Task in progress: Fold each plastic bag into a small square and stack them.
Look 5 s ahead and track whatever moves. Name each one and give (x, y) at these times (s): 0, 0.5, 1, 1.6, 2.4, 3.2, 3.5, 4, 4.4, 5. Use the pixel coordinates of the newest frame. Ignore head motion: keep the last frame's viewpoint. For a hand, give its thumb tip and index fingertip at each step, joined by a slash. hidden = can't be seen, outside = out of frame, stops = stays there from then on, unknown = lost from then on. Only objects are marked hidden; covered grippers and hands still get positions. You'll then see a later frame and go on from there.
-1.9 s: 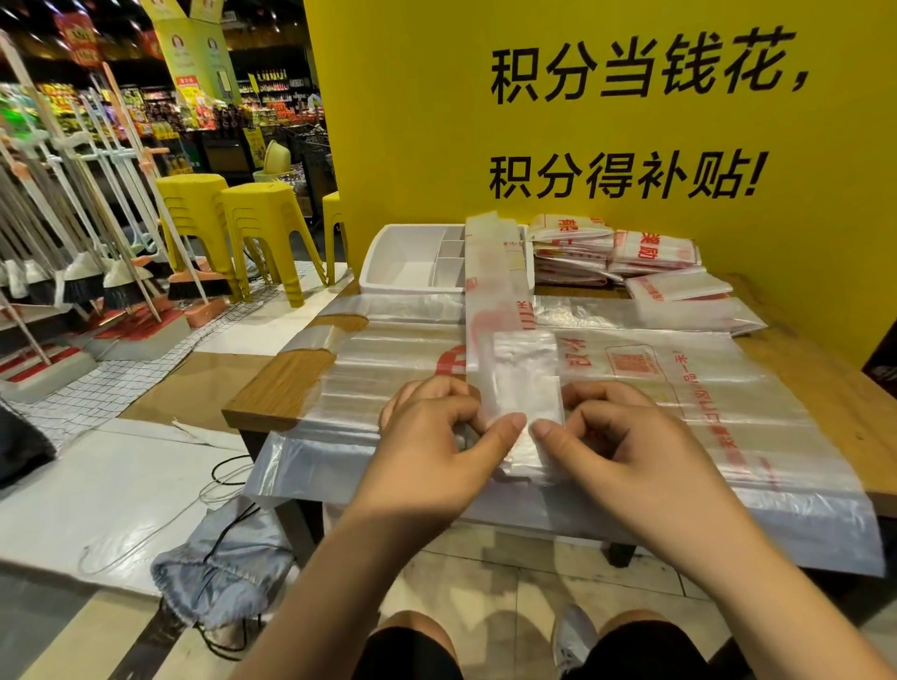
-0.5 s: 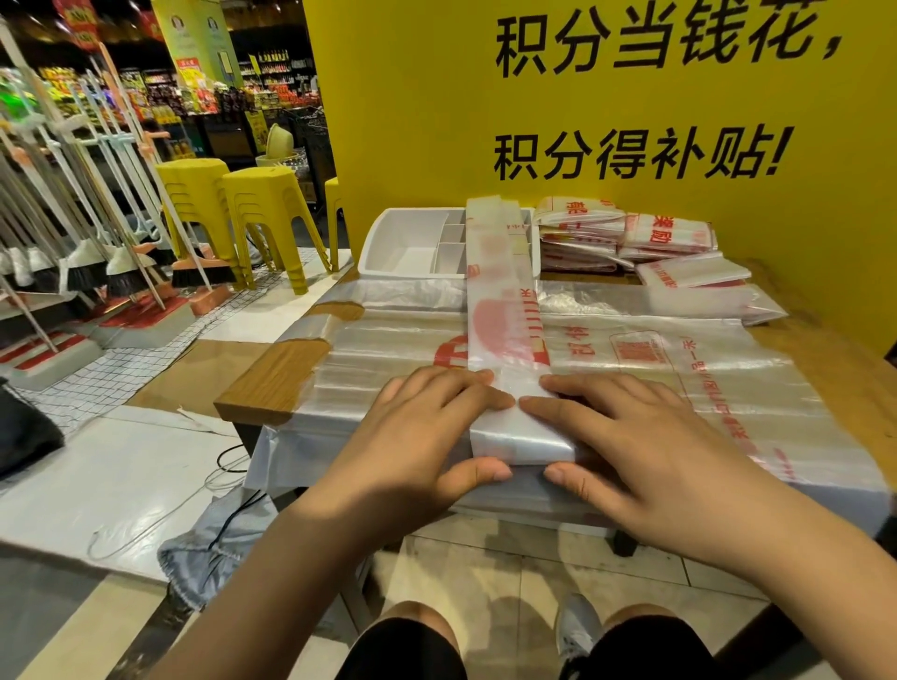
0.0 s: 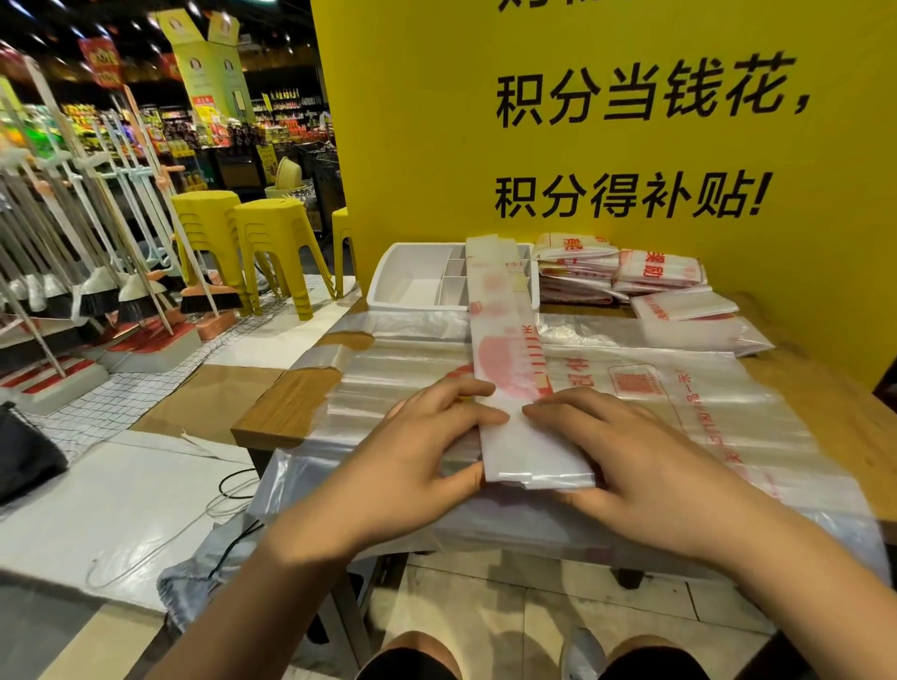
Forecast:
translucent plastic bag with red print: (516, 379) (519, 361) (522, 359) (511, 360) (511, 366) (518, 378) (517, 375) (522, 367) (520, 363) (518, 371)
left hand: (496, 460)/(507, 414) (502, 435)/(508, 418) (497, 409)/(503, 407) (503, 417)/(505, 389) (515, 435)/(508, 375) (503, 489)/(511, 390) (485, 426)/(502, 391) (493, 407)/(497, 409) (494, 387)/(487, 347) (497, 394)/(500, 379)
right hand: (548, 482)/(518, 406) (549, 428)/(533, 419) (543, 413)/(531, 393) (539, 391)/(548, 337) (551, 434)/(524, 365) (570, 491)/(529, 385) (574, 488)/(529, 394) (561, 408)/(550, 411) (558, 395)/(550, 317) (555, 398)/(536, 379)

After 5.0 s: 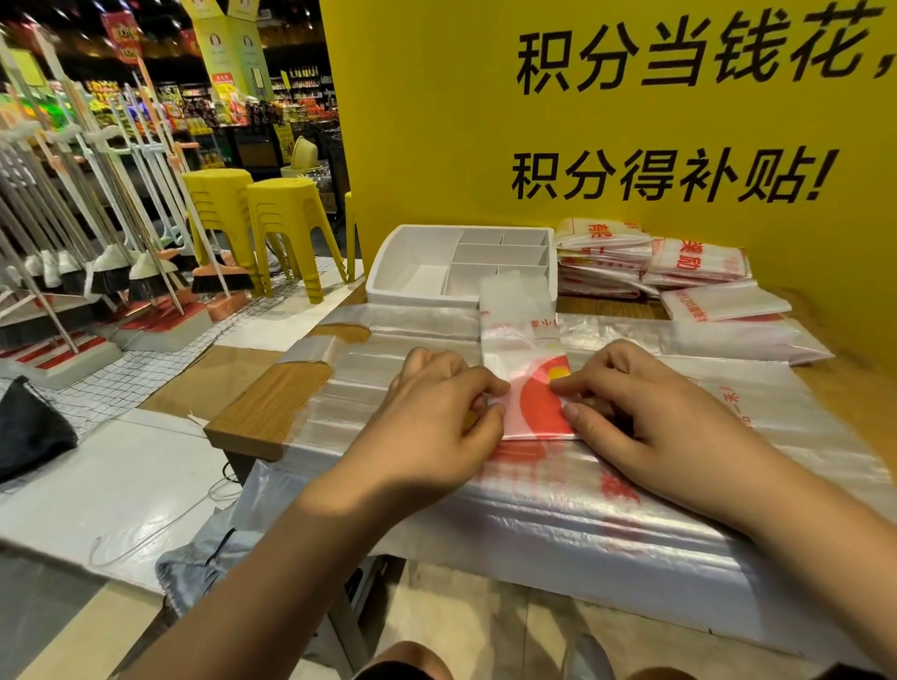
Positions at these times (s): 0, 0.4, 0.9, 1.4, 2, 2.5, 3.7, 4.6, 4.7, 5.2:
translucent plastic bag with red print: (530, 376) (526, 384) (529, 387) (547, 400) (555, 381) (537, 357) (529, 373) (540, 374) (545, 374) (549, 377)
left hand: (504, 403)/(508, 384) (525, 427)/(512, 388) (522, 432)/(519, 367) (522, 445)/(524, 387) (510, 410)/(521, 392) (508, 357)/(501, 345) (529, 379)/(534, 336) (536, 382)/(526, 364) (547, 386)/(532, 357) (522, 401)/(529, 350)
right hand: (573, 411)/(550, 386) (555, 412)/(557, 394) (570, 440)/(539, 373) (583, 494)/(550, 388) (583, 404)/(550, 385) (550, 353)/(556, 350) (546, 376)/(530, 332) (561, 368)/(547, 346) (562, 371)/(543, 345) (584, 397)/(563, 332)

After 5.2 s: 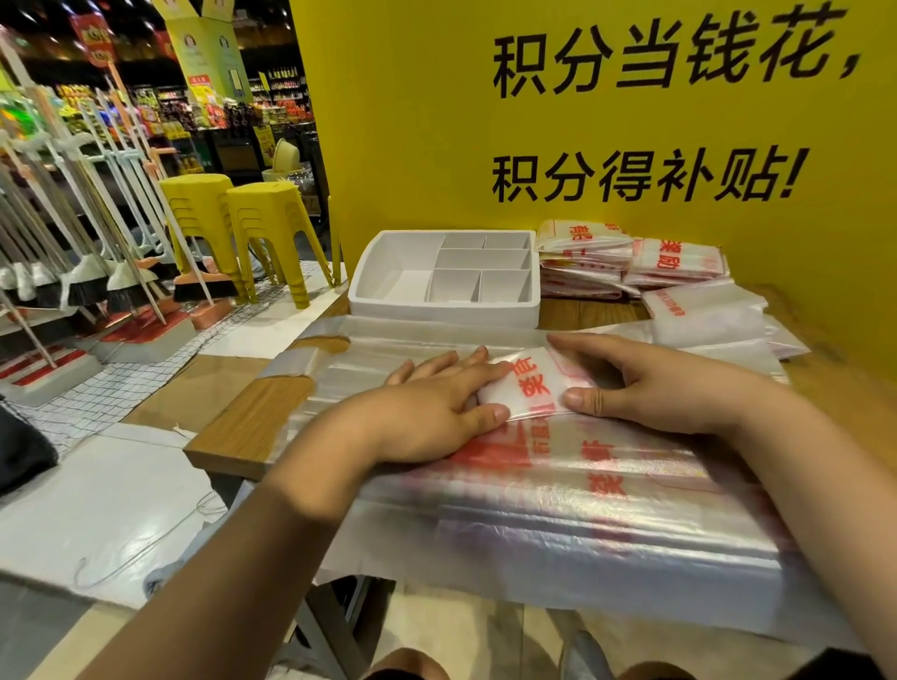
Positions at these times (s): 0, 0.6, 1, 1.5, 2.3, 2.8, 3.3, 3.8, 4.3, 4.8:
translucent plastic bag with red print: (533, 383) (552, 364) (566, 378) (595, 319) (584, 217) (579, 223) stops
translucent plastic bag with red print: (544, 443) (544, 443) (544, 443) (544, 443) (544, 443) (544, 443) (562, 421) (529, 406) (505, 390) (495, 390)
left hand: (508, 407)/(514, 354) (514, 392)/(534, 312) (531, 367)/(553, 319) (556, 412)/(540, 368) (563, 395)/(550, 338) (560, 390)/(550, 342) (548, 398)/(535, 360) (432, 504)/(461, 462) (305, 418)/(314, 401) (248, 410)/(243, 371)
right hand: (569, 401)/(547, 335) (575, 340)/(570, 305) (565, 356)/(552, 341) (619, 303)/(614, 283) (591, 205)/(605, 201) (605, 181)/(616, 201) (610, 488)/(589, 455) (647, 566)/(601, 483) (681, 463)/(672, 455) (675, 459)/(663, 446)

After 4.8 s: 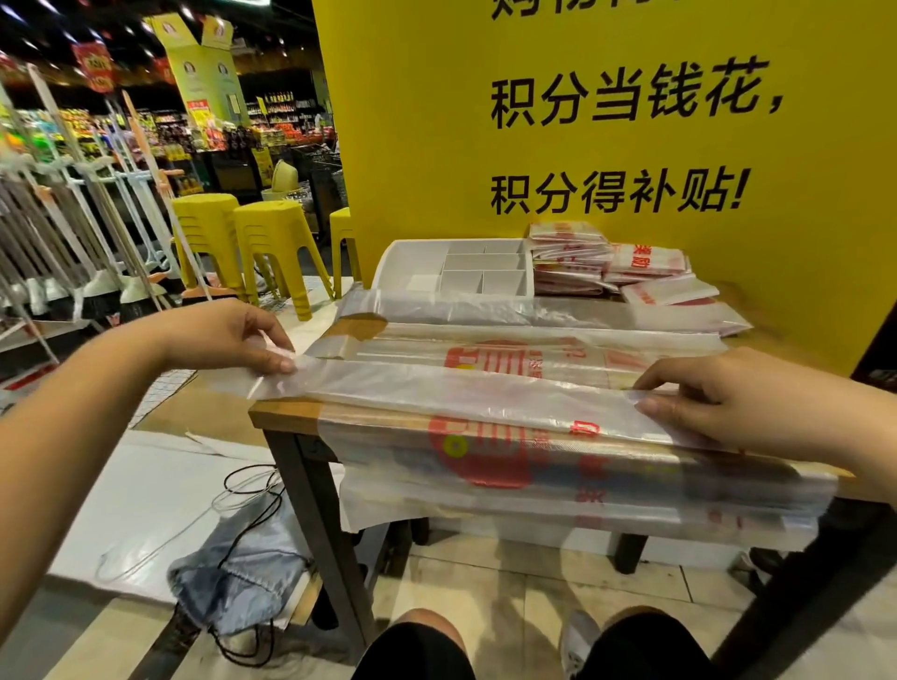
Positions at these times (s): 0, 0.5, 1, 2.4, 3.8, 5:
translucent plastic bag with red print: (498, 373) (522, 373) (527, 376) (527, 369) (535, 374) (536, 367)
left hand: (305, 377)/(294, 351) (478, 449)/(487, 386) (418, 428)/(429, 370) (453, 359)/(457, 357) (453, 396)/(451, 357) (479, 369)/(490, 351)
right hand: (637, 399)/(631, 396) (658, 399)/(640, 361) (644, 459)/(630, 385) (630, 376)/(621, 366) (668, 401)/(655, 367) (599, 383)/(575, 359)

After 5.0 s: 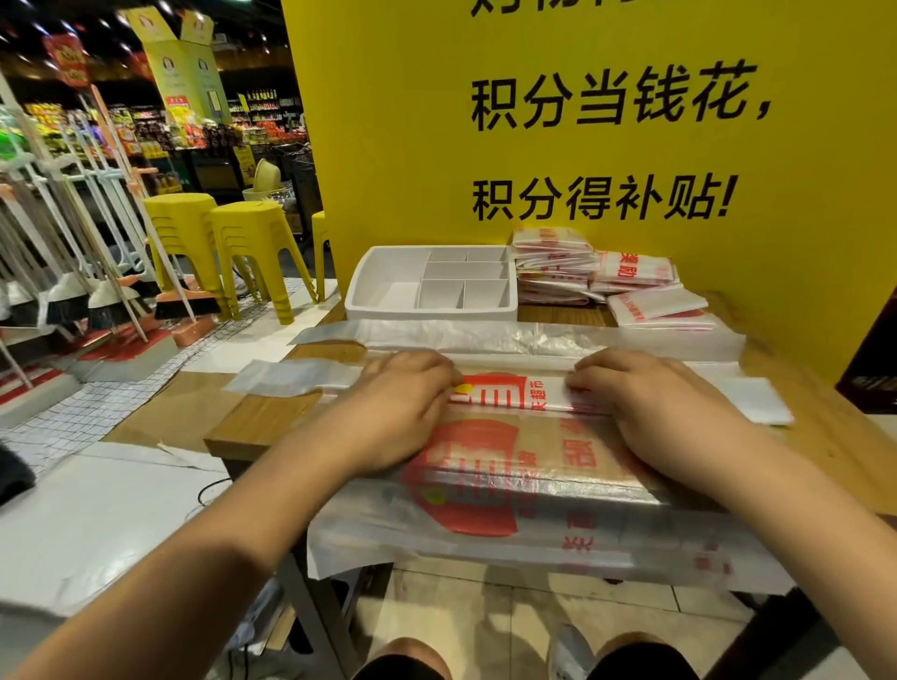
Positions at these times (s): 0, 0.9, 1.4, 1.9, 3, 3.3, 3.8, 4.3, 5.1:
translucent plastic bag with red print: (519, 381) (529, 387) (533, 373) (521, 376) (536, 384) (537, 380) (539, 395) stops
left hand: (457, 390)/(469, 368) (457, 415)/(441, 375) (432, 358)/(435, 369) (446, 376)/(462, 361) (451, 368)/(449, 357) (451, 377)/(457, 331) (438, 386)/(453, 373) (442, 401)/(454, 375) (440, 401)/(450, 385)
right hand: (584, 404)/(558, 378) (648, 423)/(648, 384) (630, 372)/(622, 373) (583, 383)/(557, 370) (643, 388)/(646, 380) (634, 391)/(623, 342) (648, 389)/(651, 370) (707, 394)/(715, 393) (686, 412)/(661, 388)

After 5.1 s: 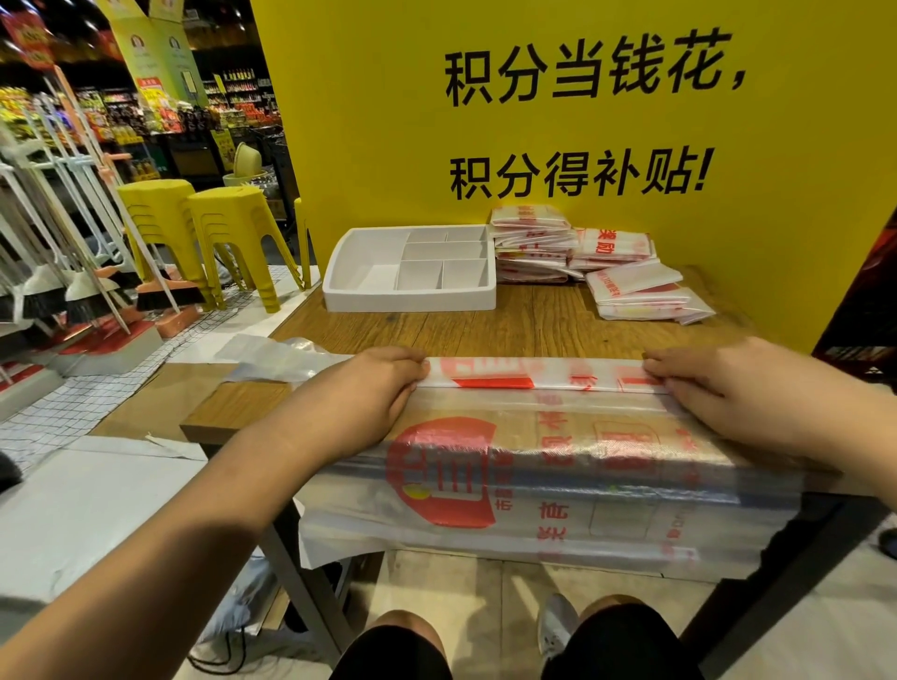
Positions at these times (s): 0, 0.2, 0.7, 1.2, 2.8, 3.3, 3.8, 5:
translucent plastic bag with red print: (521, 373) (521, 373) (518, 372) (492, 374) (452, 373) (449, 381) (446, 391) (518, 505)
left hand: (417, 380)/(429, 364) (414, 395)/(419, 360) (380, 381)/(407, 354) (371, 383)/(397, 373) (363, 441)/(389, 390) unknown
right hand: (658, 383)/(635, 362) (683, 398)/(647, 361) (652, 378)/(616, 336) (560, 397)/(558, 381) (497, 422)/(479, 376) unknown

